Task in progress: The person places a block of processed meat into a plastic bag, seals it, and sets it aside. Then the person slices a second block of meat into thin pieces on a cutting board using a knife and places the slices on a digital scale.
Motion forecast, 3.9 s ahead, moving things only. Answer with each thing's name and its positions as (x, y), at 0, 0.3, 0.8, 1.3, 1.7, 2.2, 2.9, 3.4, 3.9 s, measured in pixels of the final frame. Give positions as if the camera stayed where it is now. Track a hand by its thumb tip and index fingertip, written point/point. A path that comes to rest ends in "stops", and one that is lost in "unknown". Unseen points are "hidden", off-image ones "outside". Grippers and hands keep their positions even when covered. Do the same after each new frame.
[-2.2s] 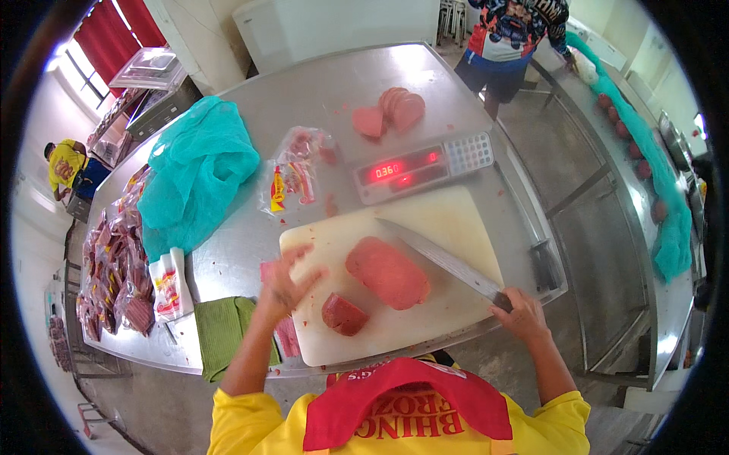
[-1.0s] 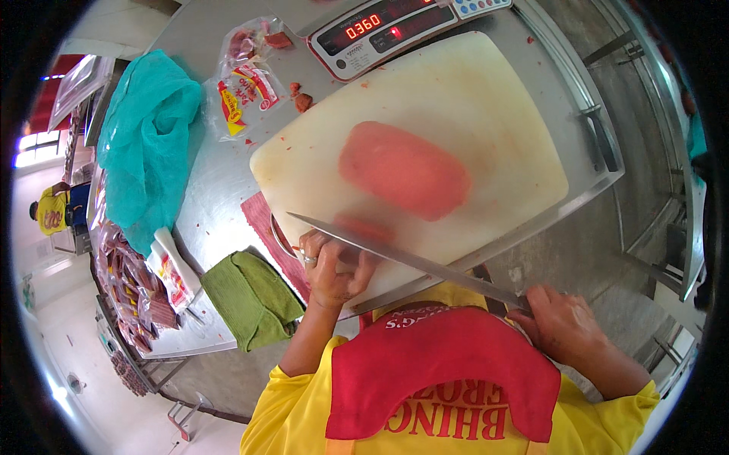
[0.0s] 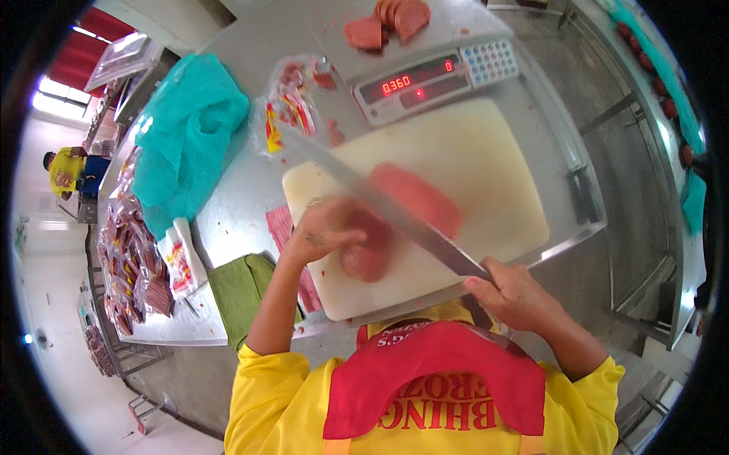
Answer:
long knife with black handle: (393, 212) (494, 182) (476, 196) (473, 192) (483, 198) (484, 200) (487, 195) stops
stack of meat slices: (401, 17) (401, 17) (401, 17) (401, 17) (401, 17) (401, 17) (385, 33) (389, 12) (307, 75)
half-round meat slice: (367, 227) (360, 224) (354, 30) (345, 38) outside (422, 134) (468, 180) stops
left hand: (365, 239)/(357, 206) (355, 240)/(345, 217) (348, 20)/(330, 23) (339, 39)/(315, 30) outside (416, 124)/(411, 102) (370, 14)/(366, 6) (286, 55)/(289, 55) (284, 83)/(288, 84)
right hand: (468, 281)/(484, 284) (537, 261)/(542, 264) (531, 249)/(541, 248) (530, 246)/(539, 245) (531, 251)/(540, 247) (544, 232)/(547, 213) (415, 43)/outside (384, 20)/outside (302, 80)/(313, 47)

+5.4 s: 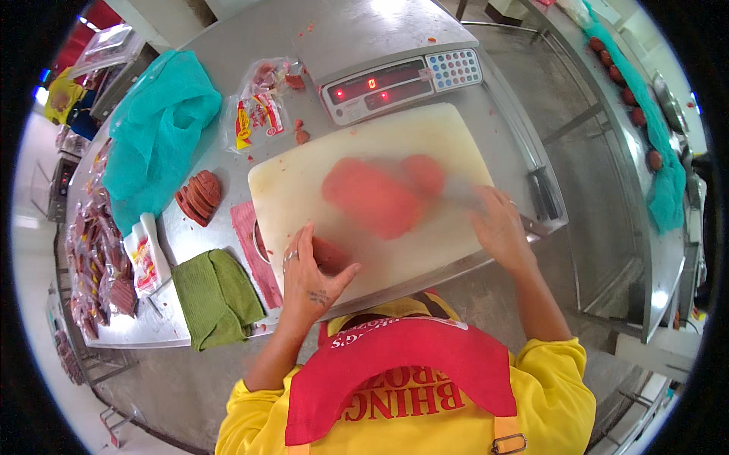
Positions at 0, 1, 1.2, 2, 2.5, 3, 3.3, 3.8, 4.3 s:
long knife with black handle: (453, 189) (390, 289) (389, 297) (346, 273) (329, 265) (343, 280) (357, 284) (304, 247) (374, 184)
left hand: (347, 266)/(307, 225) (323, 267)/(317, 253) (321, 269)/(317, 255) (319, 272)/(313, 258) (319, 273)/(314, 262) (321, 278)/(311, 264) (319, 278)/(312, 265) (328, 281)/(316, 262) (318, 273)/(335, 212)
right hand: (481, 219)/(485, 189) (479, 348)/(494, 329) (483, 355)/(502, 341) (437, 320)/(456, 310) (406, 305)/(423, 297) (439, 324)/(458, 312) (448, 328)/(468, 316) (365, 285)/(381, 281) (454, 272)/(464, 277)

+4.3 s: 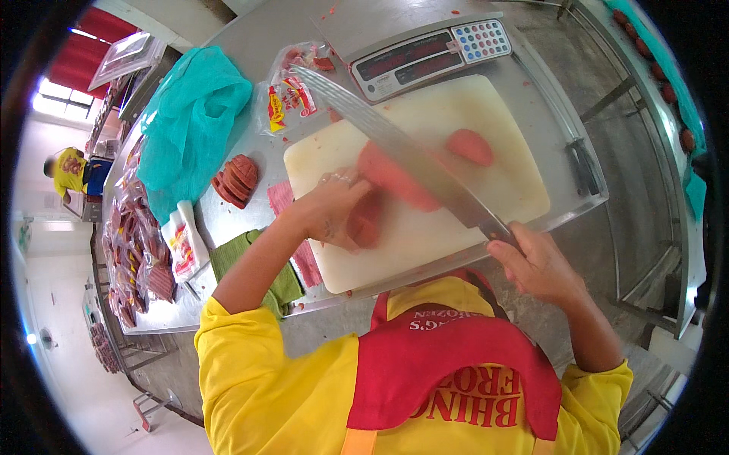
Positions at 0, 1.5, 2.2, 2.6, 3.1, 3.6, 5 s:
long knife with black handle: (410, 157) (533, 125) (554, 127) (547, 130) (536, 133) (501, 158) (463, 232)
large block of pink processed meat: (399, 176) (399, 176) (399, 176) (399, 176) (399, 176) (410, 176) (390, 217)
small end chunk of processed meat: (362, 218) (324, 55) (389, 14) stops
half-round meat slice: (469, 148) (469, 148) (466, 159) (429, 62) (365, 13) stops
left hand: (356, 250)/(372, 187) (341, 44)/(332, 50) (453, 171)/(470, 147) (436, 62)/(428, 47) (340, 39)/(329, 33) (392, 184)/(416, 150) (412, 219)/(406, 194)
right hand: (493, 246)/(503, 252) (564, 210)/(561, 223) (579, 221)/(577, 231) unknown

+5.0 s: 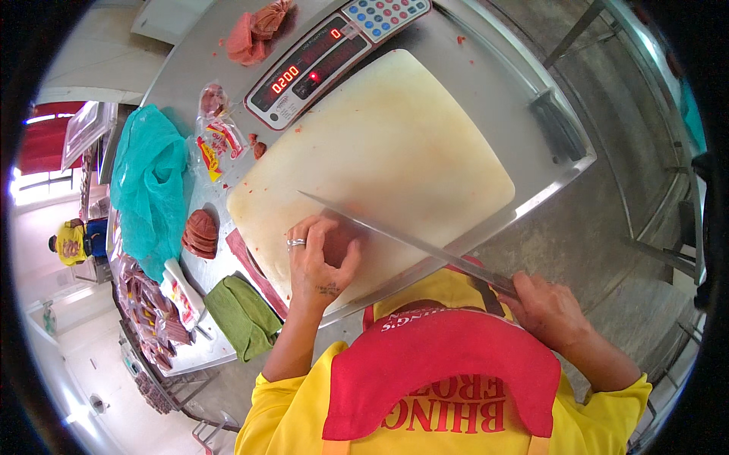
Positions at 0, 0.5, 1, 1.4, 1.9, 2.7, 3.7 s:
long knife with black handle: (412, 241) (382, 213) (423, 185) (412, 247) (402, 254) (390, 257) (361, 242)
left hand: (350, 244)/(333, 224) (307, 208)/(292, 200) (303, 160)/(296, 153) (329, 230)/(318, 222) (346, 242)/(333, 229) (345, 248)/(331, 232) (345, 247)/(329, 235)
right hand: (504, 301)/(518, 288) (477, 273)/(490, 260) (506, 283)/(522, 274) (505, 319)/(523, 306) (508, 318)/(515, 309) (490, 325)/(504, 311) (450, 299)/(467, 288)

